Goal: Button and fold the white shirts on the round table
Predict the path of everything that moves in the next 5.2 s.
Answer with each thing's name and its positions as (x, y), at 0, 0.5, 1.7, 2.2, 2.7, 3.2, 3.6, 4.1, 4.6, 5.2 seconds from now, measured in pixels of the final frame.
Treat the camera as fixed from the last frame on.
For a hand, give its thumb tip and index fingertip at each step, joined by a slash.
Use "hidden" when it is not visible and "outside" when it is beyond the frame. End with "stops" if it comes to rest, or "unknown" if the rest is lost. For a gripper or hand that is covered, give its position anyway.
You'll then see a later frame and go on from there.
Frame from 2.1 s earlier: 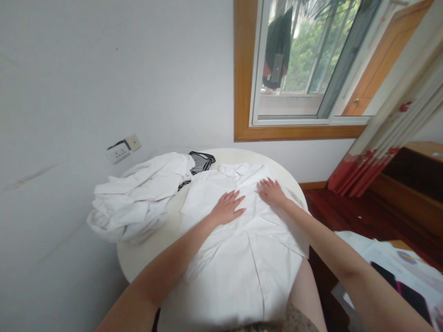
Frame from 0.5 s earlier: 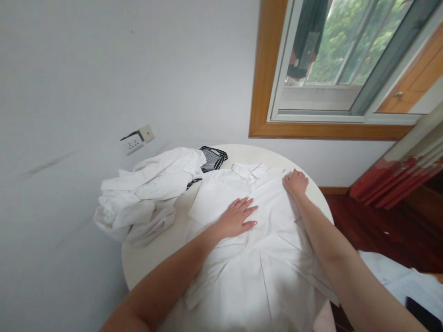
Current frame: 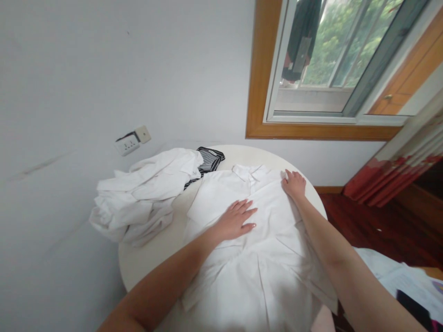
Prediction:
left hand: (255, 226)/(257, 211) (255, 223)/(257, 209) (257, 221)/(259, 207) (257, 220)/(259, 205) (257, 220)/(258, 206) (258, 220)/(259, 206) (258, 220)/(259, 206) (259, 222)/(260, 207) (257, 222)/(260, 208) (217, 176)/(217, 167)
right hand: (286, 179)/(288, 170) (282, 175)/(284, 170) (283, 171)/(285, 167) (272, 175)/(268, 169) (249, 182)/(248, 179) (247, 182)/(244, 177) (248, 177)/(245, 169) (249, 179)/(247, 177) (280, 175)/(281, 169) (287, 177)/(289, 173)

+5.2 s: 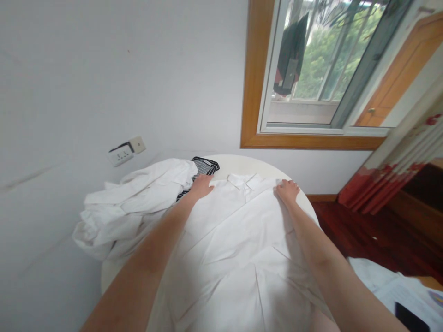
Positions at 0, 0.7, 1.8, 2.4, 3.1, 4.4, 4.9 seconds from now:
white collared shirt: (246, 254) (245, 254) (249, 280) (248, 288) (245, 284) (246, 259) (244, 252)
left hand: (212, 186)/(212, 177) (220, 179)/(219, 178) (194, 233)/(207, 221) (203, 264)/(210, 259) (226, 243)/(228, 223) (217, 203)/(216, 193) (204, 197)/(199, 187)
right hand: (281, 187)/(283, 182) (280, 185)/(277, 181) (318, 232)/(299, 220) (304, 254)/(291, 243) (271, 231)/(269, 216) (271, 192)/(274, 185) (280, 187)/(285, 182)

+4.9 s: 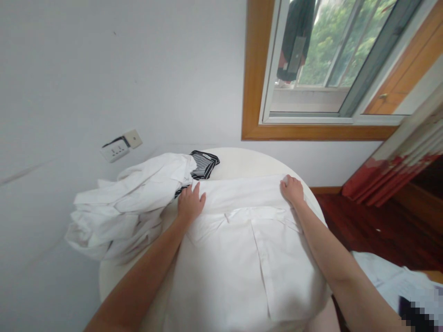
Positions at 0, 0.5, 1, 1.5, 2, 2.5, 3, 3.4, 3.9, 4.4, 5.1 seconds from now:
white collared shirt: (246, 249) (247, 250) (241, 240) (241, 241) (243, 244) (246, 245) (247, 246) (247, 249) (249, 247) (251, 247) (253, 212)
left hand: (204, 193)/(198, 182) (200, 191)/(204, 182) (202, 186)/(205, 182) (222, 205)/(225, 196) (223, 203)/(227, 197) (234, 218)/(236, 203) (231, 218)/(235, 206) (231, 222)/(236, 217) (241, 329)/(245, 288) (224, 291)/(235, 281) (192, 193)/(189, 188)
right hand: (284, 181)/(288, 176) (290, 181)/(291, 179) (285, 176)/(285, 173) (266, 189)/(263, 184) (261, 206)/(257, 196) (262, 219)/(255, 209) (270, 213)/(258, 206) (270, 226)/(260, 215) (295, 324)/(269, 270) (300, 281)/(274, 262) (323, 196)/(323, 196)

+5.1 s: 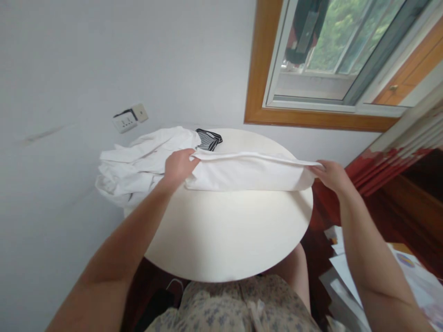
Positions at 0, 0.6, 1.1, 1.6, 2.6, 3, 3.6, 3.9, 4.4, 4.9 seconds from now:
white collared shirt: (249, 172) (240, 168) (241, 166) (242, 168) (241, 171) stops
left hand: (197, 159)/(195, 156) (201, 156)/(202, 156) (204, 153)/(205, 154) (237, 174)/(238, 166) (233, 170)/(231, 165) (215, 167)/(211, 160) (234, 177)/(234, 169) (235, 178)/(236, 170) (236, 178)/(235, 171) (217, 173)/(217, 166)
right hand: (310, 169)/(311, 171) (285, 161)/(287, 162) (283, 156)/(285, 157) (283, 157)/(285, 157) (240, 173)/(242, 163) (240, 175)/(243, 165) (241, 181)/(244, 170) (240, 175)/(239, 167) (268, 168)/(268, 162) (277, 166)/(277, 162)

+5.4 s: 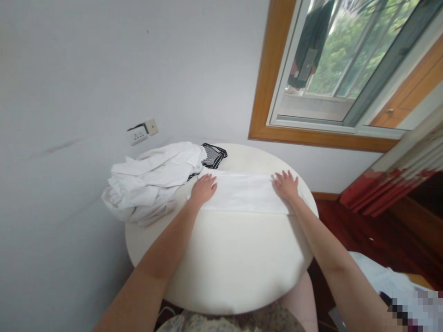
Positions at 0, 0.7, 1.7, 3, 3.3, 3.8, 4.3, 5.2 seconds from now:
white collared shirt: (248, 192) (270, 194) (286, 176) (299, 182) stops
white collared shirt: (152, 178) (152, 178) (152, 178) (166, 171) (173, 172) (199, 212) (204, 215) (224, 225)
left hand: (216, 184)/(216, 177) (216, 181)/(222, 178) (218, 184)/(225, 183) (176, 145)/(174, 146) (191, 136)/(192, 135) (249, 179)/(250, 179) (262, 185)/(259, 187) (230, 189)/(228, 178)
right hand: (275, 180)/(276, 174) (259, 195)/(258, 186) (272, 167)/(278, 167) (250, 200)/(248, 194) (250, 199)/(248, 194) (255, 196)/(252, 195) (265, 190)/(259, 187) (286, 182)/(285, 174)

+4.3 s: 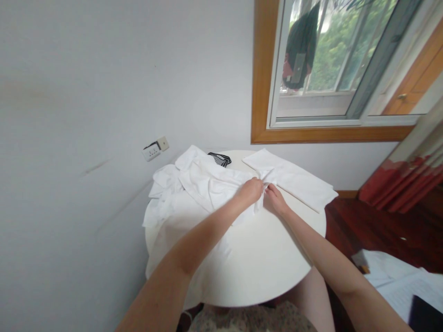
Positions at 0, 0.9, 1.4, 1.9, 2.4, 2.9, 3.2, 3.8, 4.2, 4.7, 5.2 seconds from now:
white collared shirt: (211, 217) (230, 225) (231, 231) (242, 236) (247, 235) (247, 239) (245, 241) (248, 232) (252, 245) (253, 245) (250, 249)
left hand: (262, 185)/(260, 187) (234, 192)/(231, 181) (230, 189)/(231, 191) (227, 198)/(225, 204) (189, 203)/(185, 205) (230, 206)/(226, 208) (225, 198)/(223, 202) (201, 193)/(200, 193) (214, 199)/(207, 206) (229, 188)/(230, 193) (245, 196)/(247, 195)
right hand: (266, 190)/(261, 188) (284, 179)/(284, 173) (271, 192)/(270, 178) (289, 176)/(278, 170) (275, 183)/(266, 178) (278, 195)/(278, 194) (280, 190)/(278, 185) (296, 168)/(292, 160) (287, 194)/(285, 190) (278, 188)/(276, 191) (261, 196)/(255, 186)

